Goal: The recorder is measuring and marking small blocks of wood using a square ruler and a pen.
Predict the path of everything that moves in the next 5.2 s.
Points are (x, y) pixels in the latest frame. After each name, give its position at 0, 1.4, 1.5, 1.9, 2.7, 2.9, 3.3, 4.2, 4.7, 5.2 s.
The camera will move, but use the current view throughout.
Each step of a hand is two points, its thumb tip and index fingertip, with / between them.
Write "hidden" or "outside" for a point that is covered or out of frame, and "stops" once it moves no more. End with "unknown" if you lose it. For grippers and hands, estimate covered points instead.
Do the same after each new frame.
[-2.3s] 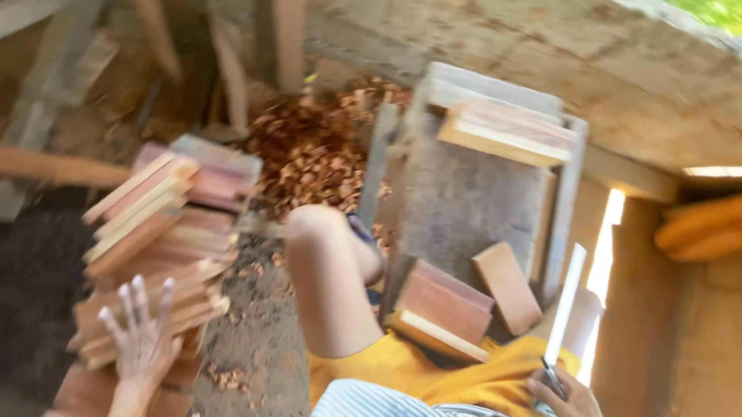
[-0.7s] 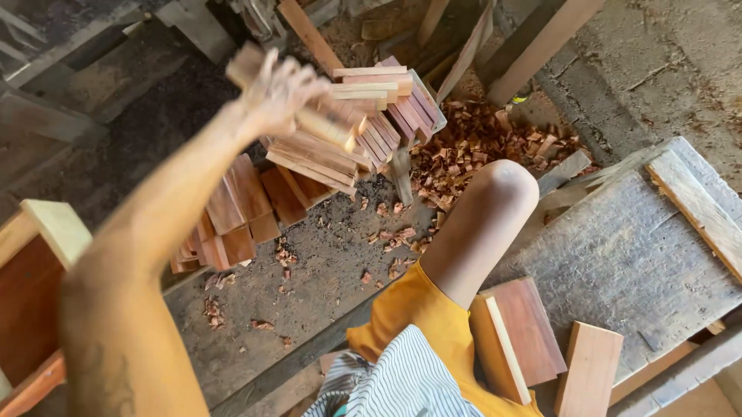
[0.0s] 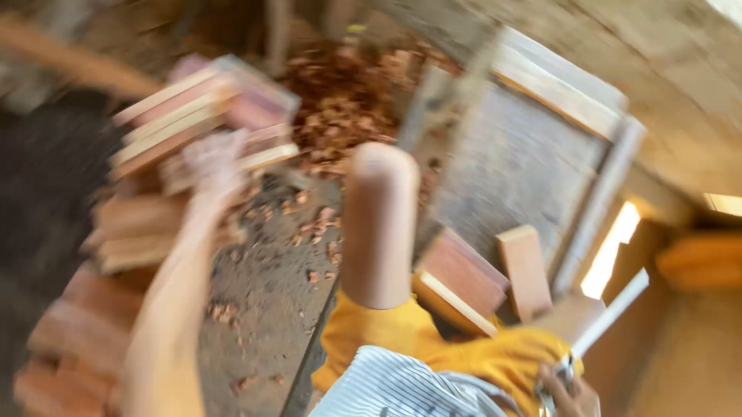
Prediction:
metal try square with black handle: (597, 328) (497, 227) (482, 228) (453, 204) (481, 219) stops
white pen with black cap: hidden (513, 243) (538, 259) (562, 292) (560, 303) (540, 314) (565, 307) (576, 215) (571, 213) (550, 260)
salmon-pink wood block: (525, 271) (525, 271) (525, 271) (541, 276) (540, 286) (518, 298) (546, 287) (548, 192) (544, 201) (501, 177)
pale yellow wood block: (452, 306) (452, 306) (452, 306) (452, 306) (448, 300) (453, 298) (479, 311) (462, 313) (468, 302) (468, 302)
bunch of reddish and pale wood blocks: (232, 156) (183, 177) stops
left hand: (235, 169)/(237, 138) (462, 259)/(466, 230) (461, 246)/(472, 219) (460, 236)/(472, 222) (436, 302)/(456, 265) (431, 281)/(439, 276) (446, 298)/(457, 293) (436, 316)/(446, 290) (488, 182)/(528, 166) (462, 186)/(472, 156)
right hand: (547, 376)/(546, 372) (505, 251)/(519, 231) (518, 270)/(551, 244) (538, 308)/(567, 286) (533, 313)/(558, 299) (514, 325)/(538, 311) (554, 324)/(524, 297) (537, 241)/(562, 209) (542, 237)/(565, 209) (528, 252)/(535, 239)

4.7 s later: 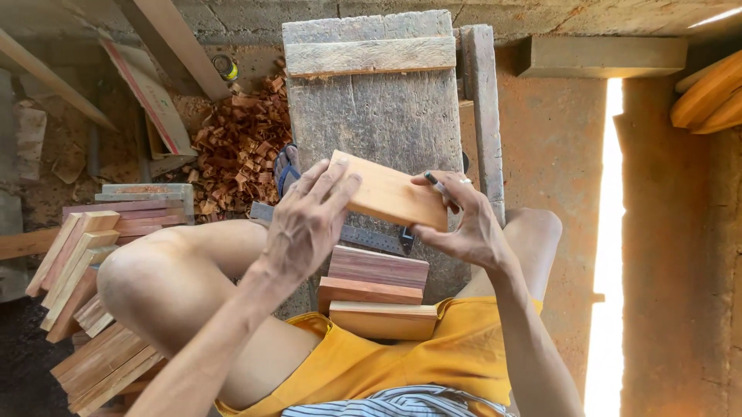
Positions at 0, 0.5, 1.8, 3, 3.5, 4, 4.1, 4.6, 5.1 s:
white pen with black cap: (438, 185) (469, 233) (529, 275) (532, 242) (550, 239) (406, 151) (378, 161) (450, 172) (453, 171)
salmon-pink wood block: (388, 192) (372, 178) (380, 180) (380, 180) (372, 178) (372, 176) (363, 177) (383, 173) (386, 163)
pale yellow wood block: (383, 320) (383, 320) (427, 264) (470, 234) (508, 232) (380, 148) (357, 160) (383, 160) (387, 150)
left hand: (337, 197)/(350, 168) (345, 201)/(338, 169) (379, 275)/(374, 260) (408, 273)/(416, 278) (346, 201)/(343, 148) (347, 184)/(334, 157) (347, 183)/(321, 153) (343, 182)/(320, 158) (342, 174)/(328, 155)
right hand: (422, 223)/(428, 185) (440, 235)/(445, 217) (482, 283)/(488, 260) (491, 254)/(487, 228) (519, 249)/(519, 232) (417, 149)/(408, 137) (396, 156)/(384, 145) (436, 182)/(444, 152) (442, 170)/(444, 157)

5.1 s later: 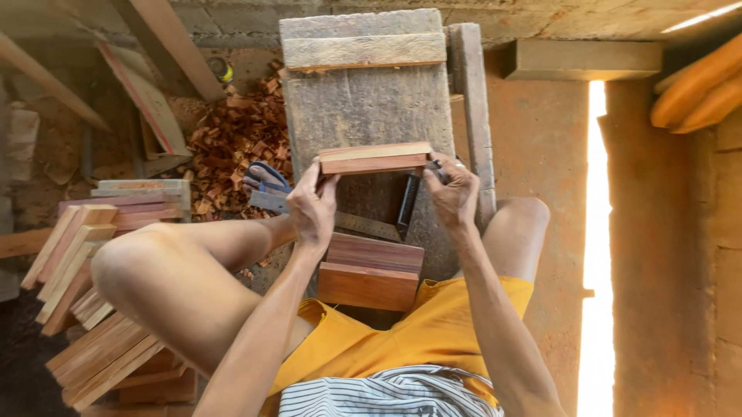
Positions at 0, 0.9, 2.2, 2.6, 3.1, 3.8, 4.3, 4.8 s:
metal try square with black handle: (348, 221) (348, 221) (348, 221) (355, 237) (481, 305) (588, 321) (543, 305) (540, 286)
white pen with black cap: (438, 171) (441, 169) (381, 236) (385, 235) (512, 280) (645, 389) (617, 389) (606, 355)
salmon-pink wood block: (374, 163) (376, 161) (382, 165) (377, 157) (379, 161) (387, 197) (354, 194) (349, 187)
pale yellow wood block: (374, 151) (375, 149) (384, 150) (379, 141) (381, 146) (391, 183) (357, 180) (351, 173)
left hand: (332, 174)/(319, 157) (330, 174)/(322, 158) (360, 165)/(367, 141) (354, 159)/(363, 141) (360, 170)/(364, 148) (368, 201)/(374, 177) (340, 209)/(337, 157) (304, 208)/(289, 159)
right hand: (428, 171)/(429, 158) (420, 163)/(423, 157) (410, 231)/(379, 218) (406, 230)/(389, 227) (500, 291)/(499, 289) (606, 357)/(597, 356) (577, 355)/(568, 353) (576, 337)/(561, 336)

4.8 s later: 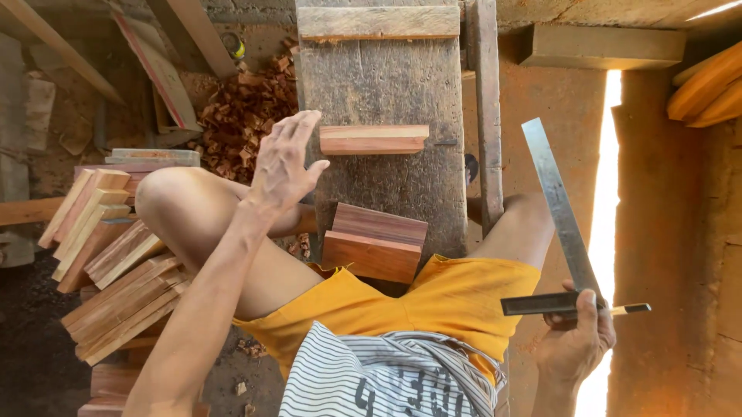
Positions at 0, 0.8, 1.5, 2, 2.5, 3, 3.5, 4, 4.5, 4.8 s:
metal try square with black handle: (566, 226) (556, 240) (548, 227) (554, 221) (555, 225) (613, 240) (625, 201) (640, 148) (662, 74) (518, 197)
white pen with black cap: (621, 310) (604, 322) (597, 304) (601, 303) (601, 311) (685, 345) (705, 333) (730, 317) outside (605, 301)
salmon-pink wood block: (372, 146) (395, 89) (395, 90) (395, 99) (395, 101) (399, 108) (414, 107) (402, 98) (390, 114) (393, 108)
pale yellow wood block: (374, 132) (397, 72) (399, 74) (400, 85) (400, 87) (402, 92) (415, 91) (402, 84) (390, 101) (394, 92)
left hand: (327, 166)/(315, 115) (377, 95)/(381, 68) (378, 100)/(381, 73) (377, 107)/(381, 82) (376, 108)/(375, 87) (382, 116)/(383, 88) (385, 132)/(382, 53) (367, 106)/(376, 86) (363, 122)/(365, 94) (366, 126)/(355, 68)
right hand: (592, 295)/(576, 295) (574, 305)/(556, 299) (570, 290)/(554, 284) (571, 289)/(553, 281) (572, 296)/(555, 290) (645, 324)/(633, 317) outside outside/(503, 9) (695, 234)/(681, 238) (560, 286)/(548, 281)

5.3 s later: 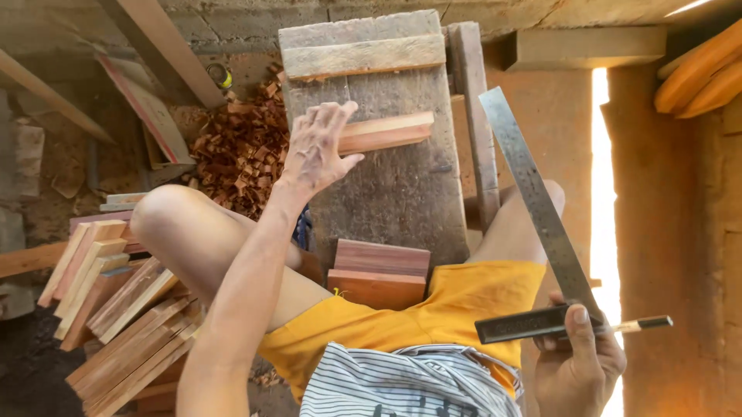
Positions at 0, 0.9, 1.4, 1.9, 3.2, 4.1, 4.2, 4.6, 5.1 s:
metal try square with black handle: (545, 220) (572, 267) (571, 156) (607, 125) (496, 28) (473, 44) (478, 47) (443, 53) (435, 190)
white pen with black cap: (632, 326) outside (694, 310) hidden (559, 47) (540, 66) (537, 66) (524, 88) (540, 156)
salmon-pink wood block: (380, 139) (381, 95) (380, 134) (367, 140) (368, 160) (367, 187) stops
pale yellow wood block: (381, 125) (381, 78) (380, 119) (367, 128) (370, 147) (369, 172) (367, 171) (362, 176) (362, 176)
left hand: (362, 161)/(355, 110) (362, 97)/(359, 77) (357, 130)/(369, 115) (330, 169)/(307, 99) (345, 173)/(345, 142) (343, 196)/(346, 163) (343, 196)/(347, 162) (348, 198)/(339, 154) (299, 209)/(298, 196)
right hand: (580, 314)/(563, 307) (599, 379)/(582, 375) (550, 215)/(549, 207) (465, 141)/(485, 158) (521, 54)/(516, 73) (502, 71)/(505, 88) (500, 69)/(506, 88) (489, 94)/(490, 111) (520, 170)/(513, 188)

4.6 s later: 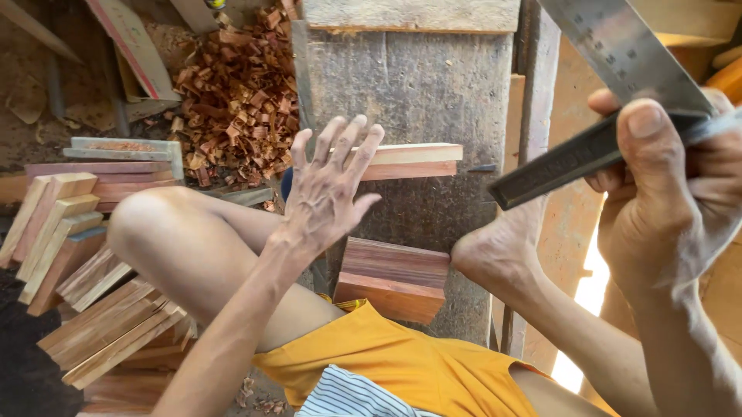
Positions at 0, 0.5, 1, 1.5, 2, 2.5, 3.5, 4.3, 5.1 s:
metal try square with black handle: (586, 23) (478, 184) (463, 180) (455, 175) (456, 176) (454, 174) (450, 175) (240, 283) (345, 187)
white pen with black cap: (719, 123) (635, 175) (595, 165) (581, 161) (572, 160) (580, 158) (574, 156) (366, 364) (409, 334)
left hand: (374, 189)/(371, 133) (311, 201)/(310, 179) (339, 194)/(354, 198) (351, 189)/(362, 195) (346, 190)/(359, 197) (353, 189)/(364, 195) (348, 191)/(359, 200) (241, 298)/(266, 281) (394, 299)/(380, 253)
right hand: (650, 116)/(632, 137) (601, 187)/(581, 204) (560, 174)/(544, 185) (550, 171)/(535, 182) (543, 170)/(529, 184) (550, 169)/(535, 182) (545, 170)/(532, 179) (348, 353)/(343, 332) (403, 296)/(394, 274)

